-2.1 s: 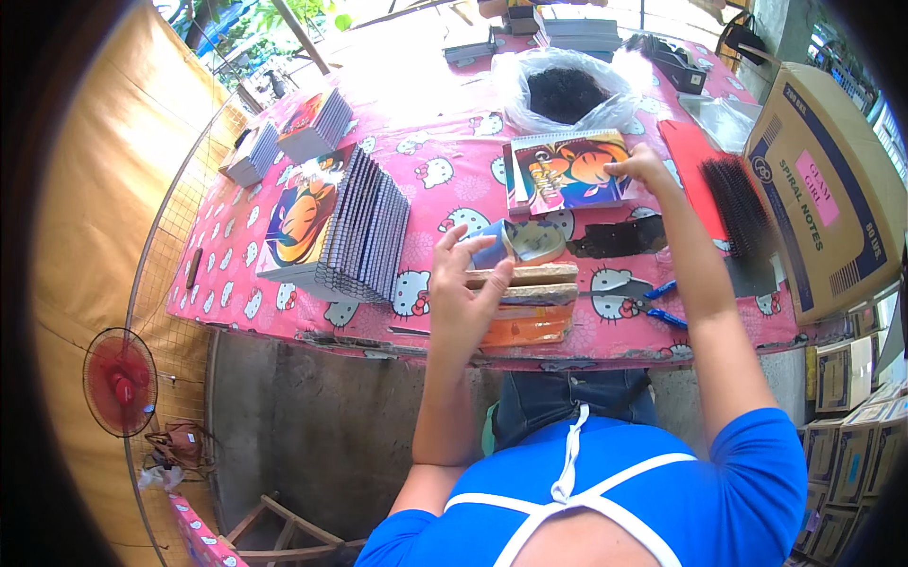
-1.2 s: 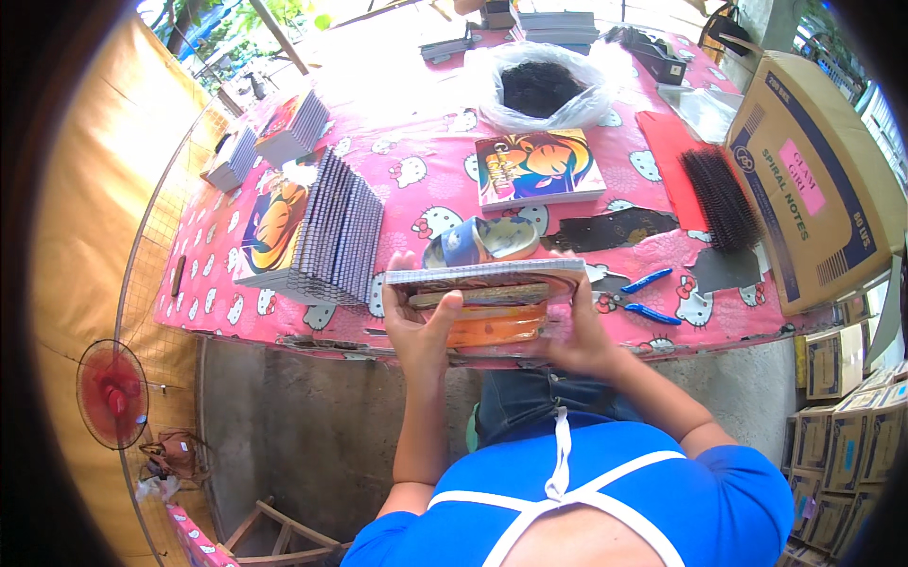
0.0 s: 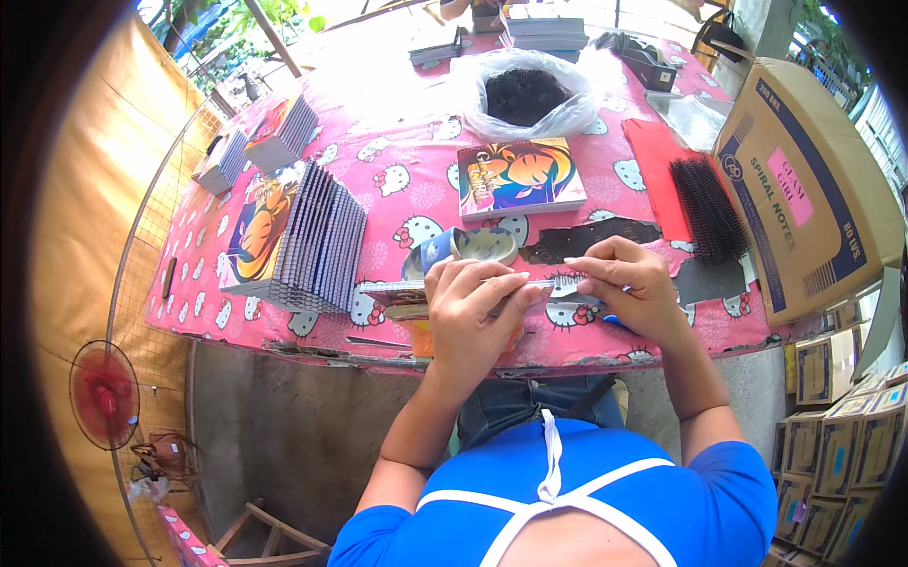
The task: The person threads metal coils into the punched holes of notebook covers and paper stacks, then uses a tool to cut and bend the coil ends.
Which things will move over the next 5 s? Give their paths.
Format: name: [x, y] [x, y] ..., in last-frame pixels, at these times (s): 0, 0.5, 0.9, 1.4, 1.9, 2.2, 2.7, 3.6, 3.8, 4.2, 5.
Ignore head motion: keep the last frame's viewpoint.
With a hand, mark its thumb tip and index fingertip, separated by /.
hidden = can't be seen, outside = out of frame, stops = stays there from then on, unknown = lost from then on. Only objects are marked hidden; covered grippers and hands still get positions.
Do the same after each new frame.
Glam Girl notebook: [451, 295] [453, 297] [454, 297] [454, 293] [455, 297] [451, 299] [453, 298] [457, 288] [466, 292] [463, 293] [471, 293]
black spiral coil: [570, 285] [574, 282] [571, 286] [565, 280] [576, 293] [576, 293] [576, 293] [568, 271] [545, 274] [508, 275] [466, 283]
blue rubber slipper: [460, 251] [460, 251] [460, 251] [460, 251] [458, 249] [530, 207] [600, 235] [502, 231] [481, 241] [457, 239] [479, 250]
left hand: [534, 293]/[520, 277] [534, 294]/[522, 276] [535, 292]/[521, 275] [519, 296]/[506, 278] [529, 302]/[513, 286] [533, 299]/[510, 287] [534, 295]/[513, 286] [480, 292]/[450, 279] [459, 292]/[424, 276] [446, 291]/[403, 275] [402, 286]/[387, 269]
right hand: [582, 286]/[572, 262] [581, 286]/[561, 269] [570, 290]/[556, 272] [552, 288]/[559, 266] [496, 266]/[485, 247] [552, 225]/[553, 218] [587, 238]/[573, 207] [532, 249]/[516, 213] [520, 245]/[496, 218] [494, 248]/[470, 221] [532, 271]/[528, 242]

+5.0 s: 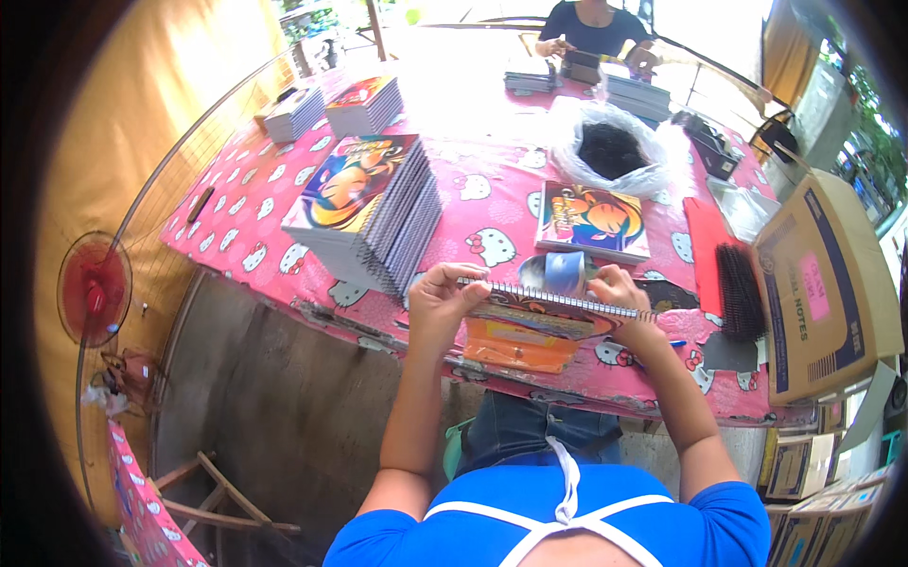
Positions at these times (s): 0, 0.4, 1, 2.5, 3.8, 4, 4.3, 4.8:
Glam Girl notebook: [546, 310] [507, 265] [523, 295] [341, 184] [354, 182] stops
Glam Girl notebook: [592, 218] [592, 218] [592, 218] [592, 218] [592, 223] [548, 242] [572, 273] [527, 312]
black spiral coil: [556, 298] [580, 270] [579, 309] [375, 196] [391, 189] stops
blue-handled pliers: [661, 349] [654, 356] [600, 366] [637, 340] stops
left hand: [483, 286]/[475, 266] [533, 370]/[528, 360] [552, 353]/[554, 343] [274, 204]/[270, 201] [458, 234]/[480, 209] [500, 239]/[501, 221] [502, 269]/[494, 236] [469, 299]/[440, 264]
right hand: [586, 309]/[590, 282] [640, 375]/[655, 340] [578, 395]/[587, 357] [628, 239]/[641, 236] [567, 209]/[556, 186] [556, 325]/[539, 290] [624, 309]/[631, 291] [551, 373]/[607, 307]

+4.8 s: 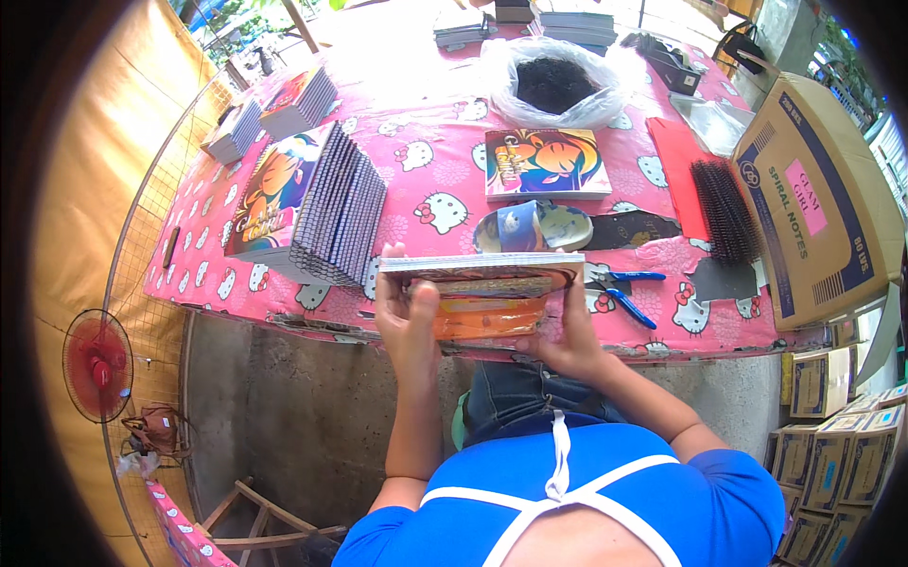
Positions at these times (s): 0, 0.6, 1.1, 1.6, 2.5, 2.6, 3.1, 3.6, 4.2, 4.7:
Glam Girl notebook: [482, 275] [469, 272] [484, 272] [474, 271] [470, 271] [472, 269] [471, 270] [468, 275] [464, 273] [473, 270]
black spiral coil: hidden hidden hidden [706, 192] [665, 207] [598, 248] [593, 254] [574, 268] [602, 273] [579, 265]
blue rubber slipper: [532, 228] [532, 228] [532, 228] [532, 228] [532, 228] [532, 228] [532, 228] [532, 228] [644, 217] [577, 211]
left hand: [412, 278]/[382, 246] [386, 251]/[394, 247] [482, 264]/[424, 223] [547, 267]/[536, 252] [544, 263]/[533, 253] [546, 263]/[535, 254] [549, 264]/[537, 250] [534, 277]/[524, 261] [553, 279]/[520, 268] [500, 271]/[470, 256]
right hand: [525, 335]/[573, 251] [673, 189]/[712, 182] [683, 185]/[691, 187] [699, 188]/[709, 180] [653, 208]/[647, 196] [606, 252]/[601, 234] [595, 257]/[586, 242] [566, 272]/[572, 256] [591, 239]/[581, 203] [566, 236]/[548, 202]

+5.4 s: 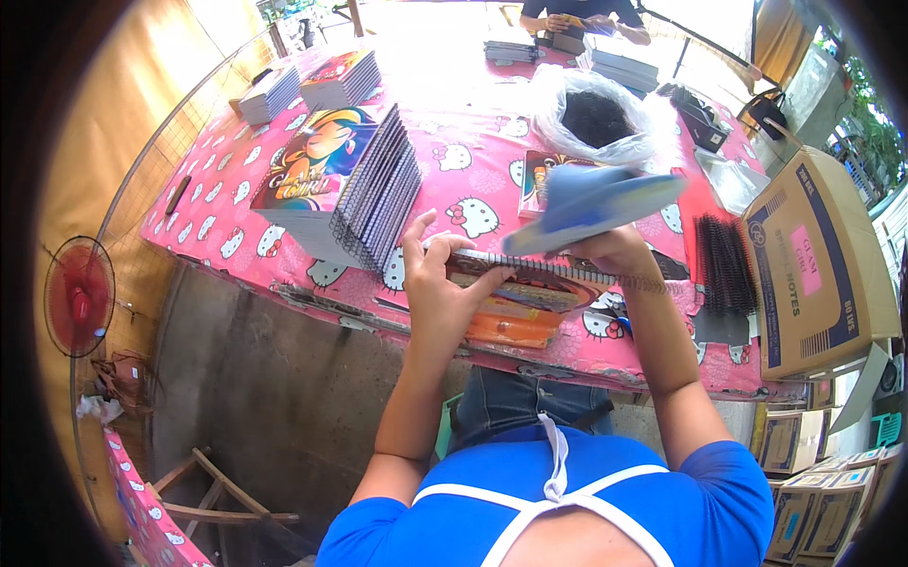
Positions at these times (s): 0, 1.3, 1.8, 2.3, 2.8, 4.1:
Glam Girl notebook: [528, 278] [527, 259] [527, 261] [464, 179] [328, 151] [329, 151]
Glam Girl notebook: [542, 181] [542, 181] [542, 181] [542, 181] [542, 181] [576, 235]
black spiral coil: [570, 271] [572, 281] [573, 278] [454, 150] [367, 161] [366, 155]
blue rubber slipper: [593, 207] hidden hidden [517, 242] stops
blue-handled pliers: [619, 320] [617, 335] [558, 363] [617, 332] stops
left hand: [507, 273]/[468, 246] [540, 325]/[540, 311] [536, 329]/[538, 318] [387, 239]/[356, 207] [228, 193]/[254, 183] [479, 232]/[479, 217]
right hand: [556, 250]/[540, 215] [608, 356]/[619, 318] [582, 366]/[563, 359] [508, 178]/[483, 127] [377, 108]/[390, 89] [604, 292]/[610, 255]

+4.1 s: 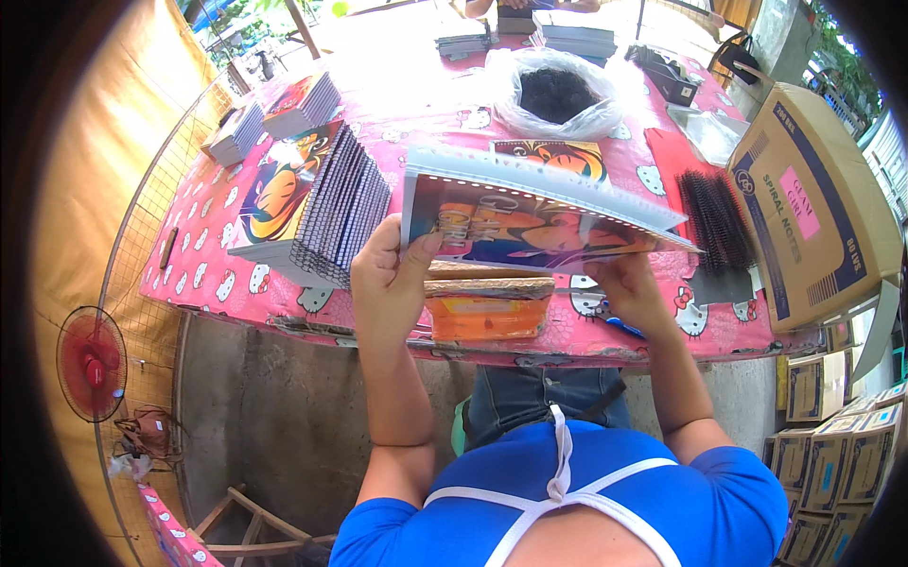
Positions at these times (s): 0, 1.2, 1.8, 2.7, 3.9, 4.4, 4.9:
Glam Girl notebook: [536, 220] [484, 271] [482, 272] [480, 277] [495, 275] [498, 274] [494, 267]
black spiral coil: hidden [662, 211] [601, 263] [601, 273] [584, 261] [541, 255] [509, 245]
blue rubber slipper: [490, 236] [490, 236] [490, 236] [496, 205] [546, 216] [494, 215] [459, 210]
left hand: [435, 238]/[433, 222] [558, 273]/[545, 235] [562, 273]/[550, 256] [559, 278]/[534, 260] [498, 272]/[468, 252] [461, 264]/[420, 239] [421, 267]/[399, 243]
right hand: [585, 271]/[583, 232] [651, 207]/[648, 197] [603, 273]/[595, 258] [535, 226]/[527, 203] [553, 243]/[528, 199] [517, 227]/[495, 201] [502, 226]/[482, 203]

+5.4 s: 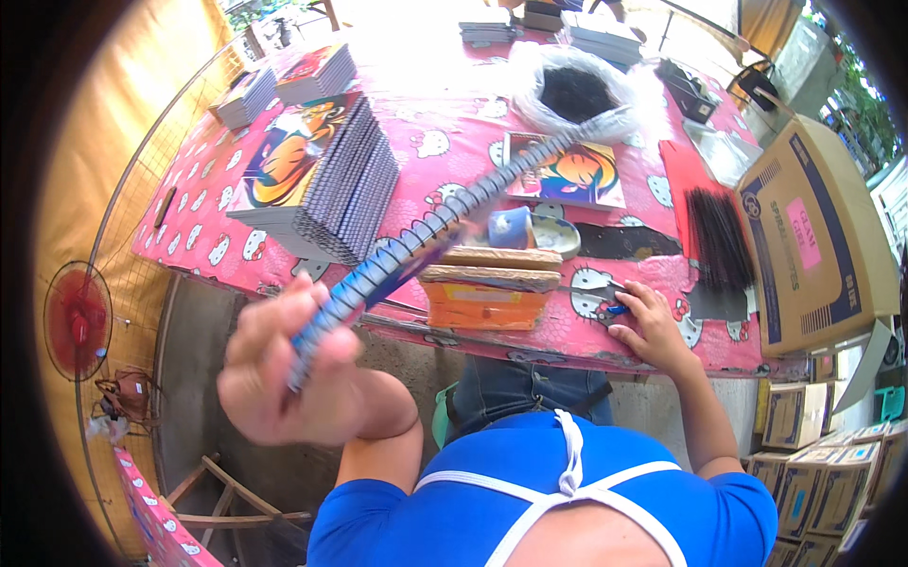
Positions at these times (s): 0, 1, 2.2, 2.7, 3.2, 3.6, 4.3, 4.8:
Glam Girl notebook: [433, 241] [452, 200] [286, 151] stops
black spiral coil: [426, 227] [447, 181] [328, 150] stops
blue-handled pliers: [613, 303] [581, 311] [595, 303] stops
left hand: [398, 289]/[366, 301] [384, 235]/[364, 258] [413, 207]/[388, 180] [490, 232]/[475, 210] [486, 230]/[473, 208] [474, 164]/[471, 172] [505, 171]/[501, 174] [483, 149]/[478, 144]
right hand: [609, 337]/[622, 290] [575, 330]/[575, 304] [594, 165]/[621, 156] [510, 191]/[507, 180] [512, 186]/[499, 176] [509, 178]/[508, 172] [512, 187]/[520, 171] [534, 156]/[531, 130]

